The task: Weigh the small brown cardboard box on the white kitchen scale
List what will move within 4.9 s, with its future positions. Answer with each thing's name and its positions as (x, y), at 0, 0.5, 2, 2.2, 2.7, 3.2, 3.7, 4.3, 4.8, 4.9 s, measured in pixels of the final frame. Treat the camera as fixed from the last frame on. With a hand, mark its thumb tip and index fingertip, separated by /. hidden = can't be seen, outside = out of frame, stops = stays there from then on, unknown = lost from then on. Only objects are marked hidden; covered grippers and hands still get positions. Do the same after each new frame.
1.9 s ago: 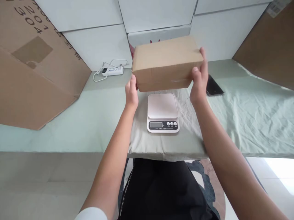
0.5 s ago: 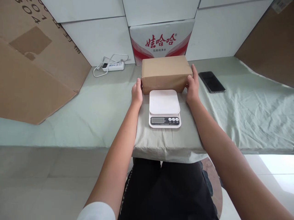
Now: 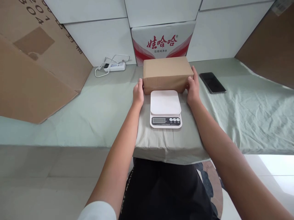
small brown cardboard box: (167, 75) (167, 74) (172, 87) stops
left hand: (139, 77)/(148, 82) (139, 77)/(147, 80) (135, 97)/(145, 93) (135, 97)/(144, 92) (136, 97)/(146, 93) (136, 96)/(146, 96) (136, 96)/(145, 94) (138, 97)/(147, 96) (140, 97)/(149, 95) (140, 98)/(149, 96)

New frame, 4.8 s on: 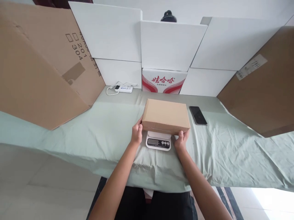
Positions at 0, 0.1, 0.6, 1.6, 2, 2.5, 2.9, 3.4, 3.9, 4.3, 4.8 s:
small brown cardboard box: (166, 117) (165, 117) (166, 117) (162, 103) (163, 105) (163, 105) (162, 104) (166, 102) (166, 120) (166, 119) (164, 102)
left hand: (141, 123)/(148, 120) (141, 123)/(148, 120) (141, 122)/(148, 121) (143, 105)/(146, 105) (145, 105)/(148, 105) (142, 104)/(145, 103) (144, 104)/(147, 104) (146, 111)/(149, 108) (144, 128)/(147, 119) (142, 127)/(146, 117) (144, 105)/(146, 103)
right hand: (180, 130)/(182, 120) (179, 130)/(181, 121) (178, 130)/(182, 120) (176, 111)/(179, 102) (177, 110)/(180, 103) (178, 110)/(180, 103) (177, 110)/(179, 103) (180, 115)/(184, 103) (183, 131)/(186, 119) (185, 130)/(188, 116) (179, 110)/(182, 98)

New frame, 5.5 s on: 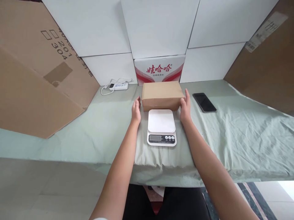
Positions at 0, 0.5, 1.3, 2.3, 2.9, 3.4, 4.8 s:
small brown cardboard box: (162, 96) (162, 96) (166, 100) (166, 101) (161, 95) stops
left hand: (136, 98)/(141, 96) (138, 99)/(145, 97) (140, 114)/(146, 106) (136, 110)/(144, 102) (141, 99)/(145, 97) stops
right hand: (181, 97)/(184, 88) (179, 99)/(181, 91) (184, 112)/(187, 96) (187, 111)/(191, 95) (177, 98)/(178, 88) (177, 99)/(181, 89) (177, 101)/(177, 93)

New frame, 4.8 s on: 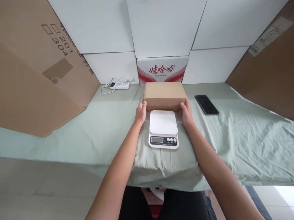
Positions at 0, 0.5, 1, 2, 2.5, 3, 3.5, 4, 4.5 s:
small brown cardboard box: (165, 97) (165, 94) (168, 102) (172, 102) (164, 95) (164, 97) (164, 97) (170, 92) (169, 110)
left hand: (145, 98)/(147, 98) (145, 100)/(148, 97) (141, 116)/(145, 109) (142, 112)/(146, 105) (144, 99)/(145, 98) (140, 98)/(142, 96) (143, 100)/(147, 99) (143, 102)/(148, 97) (135, 122)/(144, 115)
right hand: (180, 103)/(179, 95) (181, 104)/(183, 93) (189, 117)/(192, 101) (197, 113)/(201, 98) (180, 101)/(183, 91) (183, 102)/(187, 92) (180, 103)/(181, 94) (188, 101)/(188, 91) (192, 127)/(196, 111)

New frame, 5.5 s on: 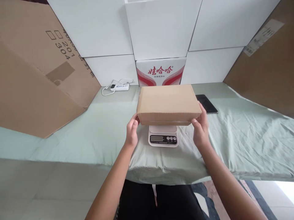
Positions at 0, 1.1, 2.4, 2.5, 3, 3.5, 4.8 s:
small brown cardboard box: (168, 106) (162, 96) (162, 95) (163, 93) (167, 110) (168, 111) (163, 97)
left hand: (135, 117)/(143, 111) (132, 97)/(136, 96) (142, 100)/(145, 100) (143, 102)/(145, 99) (141, 126)/(144, 119) (141, 125)/(144, 114) (144, 100)/(145, 101)

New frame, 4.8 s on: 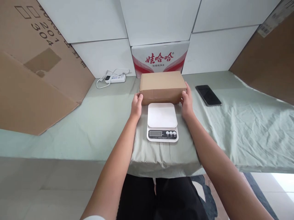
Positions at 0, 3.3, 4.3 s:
small brown cardboard box: (162, 89) (163, 87) (167, 101)
left hand: (141, 93)/(143, 94) (140, 93)/(143, 92) (136, 116)/(141, 107)

